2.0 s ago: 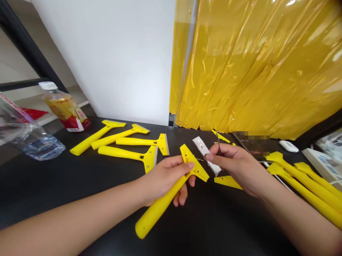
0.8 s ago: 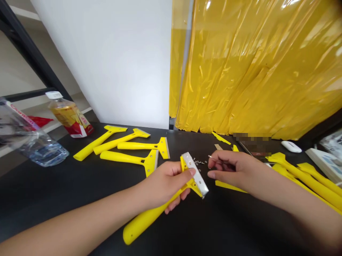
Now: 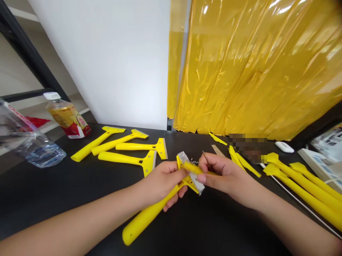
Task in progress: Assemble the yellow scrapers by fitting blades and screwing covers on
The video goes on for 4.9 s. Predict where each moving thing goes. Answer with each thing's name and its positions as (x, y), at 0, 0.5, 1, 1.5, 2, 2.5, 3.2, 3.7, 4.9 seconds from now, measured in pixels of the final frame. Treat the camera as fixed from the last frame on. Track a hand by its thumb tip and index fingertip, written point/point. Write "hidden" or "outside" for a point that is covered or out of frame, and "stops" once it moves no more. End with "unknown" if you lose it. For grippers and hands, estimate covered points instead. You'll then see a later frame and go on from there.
silver scraper blade: (191, 174) (188, 168) (190, 172) (194, 170) (195, 169) (194, 169) (194, 169) (193, 171) (196, 170)
yellow blade cover plate: (194, 169) (192, 169) (191, 170) (192, 170) (193, 171) (191, 171) (190, 172) (188, 177) (190, 169)
small red-handled screwdriver: (208, 164) (208, 161) (206, 158) (203, 158) (202, 160) (200, 161) (201, 162) (199, 164) (197, 163)
left hand: (192, 169)/(187, 186) (191, 168)/(188, 185) (191, 167)/(189, 182) (193, 174)/(189, 181) (194, 168)/(191, 180) (192, 171)/(189, 181) (193, 170)/(188, 182) (196, 170)/(188, 189) (192, 169)/(187, 176)
right hand: (195, 176)/(209, 176) (194, 170)/(196, 172) (194, 170)/(191, 168) (193, 169)/(193, 170) (195, 169)/(196, 173) (195, 170)/(196, 175) (193, 172)/(198, 176) (193, 176)/(200, 177) (193, 171)/(198, 175)

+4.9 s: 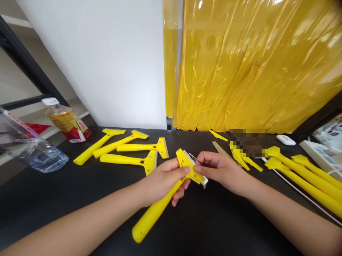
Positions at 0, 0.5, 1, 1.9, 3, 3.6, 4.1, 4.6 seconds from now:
yellow scraper handle: (167, 197) (167, 197) (166, 198) (165, 192) (190, 173) (169, 180) (165, 180) (165, 183)
silver scraper blade: (197, 167) (197, 167) (195, 164) (191, 157) hidden (190, 147) (179, 143) (182, 145)
yellow blade cover plate: (190, 167) (191, 167) (191, 167) (188, 162) (194, 172) (188, 154) (178, 149) (182, 152)
small red-handled screwdriver: (198, 161) (199, 159) (201, 158) (203, 158) (203, 165) (211, 152) (207, 165) (206, 162)
left hand: (193, 167)/(188, 173) (196, 168)/(188, 174) (195, 168)/(188, 174) (191, 164)/(184, 169) (187, 176)/(187, 177) (190, 154)/(189, 164) (182, 149)/(178, 164) (184, 152)/(180, 166)
right hand: (194, 169)/(199, 172) (195, 168)/(202, 173) (196, 164)/(202, 171) (198, 163)/(202, 169) (196, 171)/(206, 185) (200, 161)/(204, 167) (201, 167)/(202, 168) (198, 161)/(203, 167)

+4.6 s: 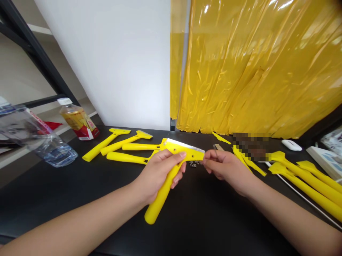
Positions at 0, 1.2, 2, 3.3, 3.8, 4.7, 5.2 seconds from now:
silver scraper blade: (185, 145) (189, 149) (179, 141) (179, 143) stops
yellow blade cover plate: (184, 152) (188, 157) (178, 147) (178, 149) stops
small red-handled screwdriver: (208, 164) (221, 158) (213, 151) (221, 148) (222, 149) (220, 155) (221, 156)
left hand: (187, 153)/(183, 166) (189, 157)/(186, 175) (182, 147)/(178, 165) (182, 149)/(177, 164) stops
right hand: (200, 162)/(205, 168) (208, 158)/(204, 167) (210, 151)/(203, 146) (215, 143)/(220, 153) (216, 143)/(223, 154) (211, 154)/(217, 163) (211, 156)/(218, 165)

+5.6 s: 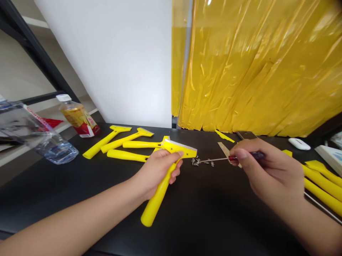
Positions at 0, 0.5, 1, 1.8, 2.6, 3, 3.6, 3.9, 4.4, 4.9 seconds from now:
yellow scraper handle: (162, 183) (162, 189) (161, 191) stops
silver scraper blade: (181, 145) (185, 149) (184, 151) stops
small red-handled screwdriver: (235, 157) (224, 162) (215, 164) (212, 162) stops
small silver screw: (199, 162) (191, 160) (189, 161) (187, 160) stops
left hand: (185, 153)/(178, 166) (189, 158)/(181, 172) (189, 159)/(181, 175) (187, 157)/(179, 172) stops
right hand: (233, 154)/(232, 158) (225, 163)/(224, 163) (219, 173)/(217, 171) (214, 169)/(217, 164) (214, 170)/(217, 162) (214, 169)/(218, 166) (213, 170)/(215, 163) (215, 166)/(218, 161) (215, 168)/(218, 165) (213, 169)/(215, 164)

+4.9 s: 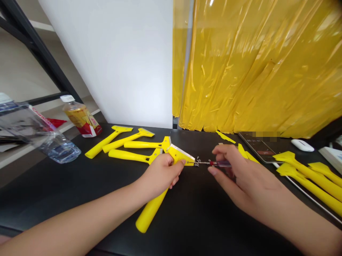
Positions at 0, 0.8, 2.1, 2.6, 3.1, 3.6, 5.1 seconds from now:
yellow scraper handle: (160, 192) (168, 181) (185, 201) (185, 196) (185, 189) (172, 171) (170, 177)
silver scraper blade: (183, 152) (182, 146) (221, 181) (217, 175) (213, 166) (191, 140) (193, 147)
yellow blade cover plate: (181, 157) (181, 151) (215, 186) (211, 181) (209, 173) (189, 146) (191, 153)
small red-handled screwdriver: (213, 164) (236, 142) (217, 169) (221, 162) (224, 156) (227, 150) (224, 147)
small silver screw: (187, 162) (189, 154) (222, 199) (217, 192) (216, 183) (197, 151) (197, 158)
left hand: (188, 160)/(177, 172) (181, 153)/(181, 158) (207, 185)/(205, 200) (203, 182)/(198, 196) (201, 171)/(201, 164) (182, 146)/(180, 153) (186, 151)/(183, 157)
right hand: (213, 170)/(216, 165) (231, 144)/(225, 141) (205, 172)/(204, 179) (211, 169)/(198, 168) (211, 162)/(203, 170) (225, 142)/(220, 143) (222, 143)/(221, 148)

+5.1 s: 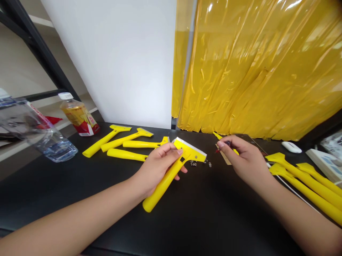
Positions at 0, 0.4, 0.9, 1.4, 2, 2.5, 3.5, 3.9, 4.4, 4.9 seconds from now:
yellow scraper handle: (169, 176) (169, 176) (168, 178) (173, 193) (174, 193) (174, 192) (174, 193) (169, 187) (165, 182) (165, 181)
silver scraper blade: (192, 146) (192, 147) (192, 148) (204, 174) (207, 175) (207, 175) (205, 173) (195, 156) (188, 147) (187, 149)
yellow blade cover plate: (190, 152) (190, 152) (189, 154) (200, 178) (202, 179) (203, 179) (201, 176) (192, 160) (185, 153) (184, 153)
small red-handled screwdriver: (221, 147) (221, 147) (223, 149) (221, 153) (222, 153) (223, 152) (222, 165) (216, 160) (210, 162) (211, 162)
small silver screw: (196, 157) (196, 158) (195, 160) (204, 186) (206, 187) (207, 188) (205, 184) (196, 167) (190, 158) (188, 159)
small silver screw: hidden hidden hidden (192, 168) (193, 170) (193, 169) (193, 168) (188, 158) (183, 150) (182, 152)
left hand: (186, 150)/(182, 156) (184, 150)/(183, 156) (186, 152)/(182, 157) (196, 173)/(193, 176) (196, 175)/(194, 177) (197, 176)/(195, 178) (198, 173)/(191, 174) (193, 160)/(183, 163) (187, 155)/(180, 157) (185, 156)/(180, 158)
right hand: (219, 144)/(218, 148) (219, 145)/(218, 149) (223, 144)/(222, 147) (225, 147)/(223, 149) (224, 146)/(222, 149) (224, 146)/(223, 149) (224, 165)/(224, 164) (218, 167)/(214, 164) (213, 167)/(210, 164) (213, 166)/(211, 164)

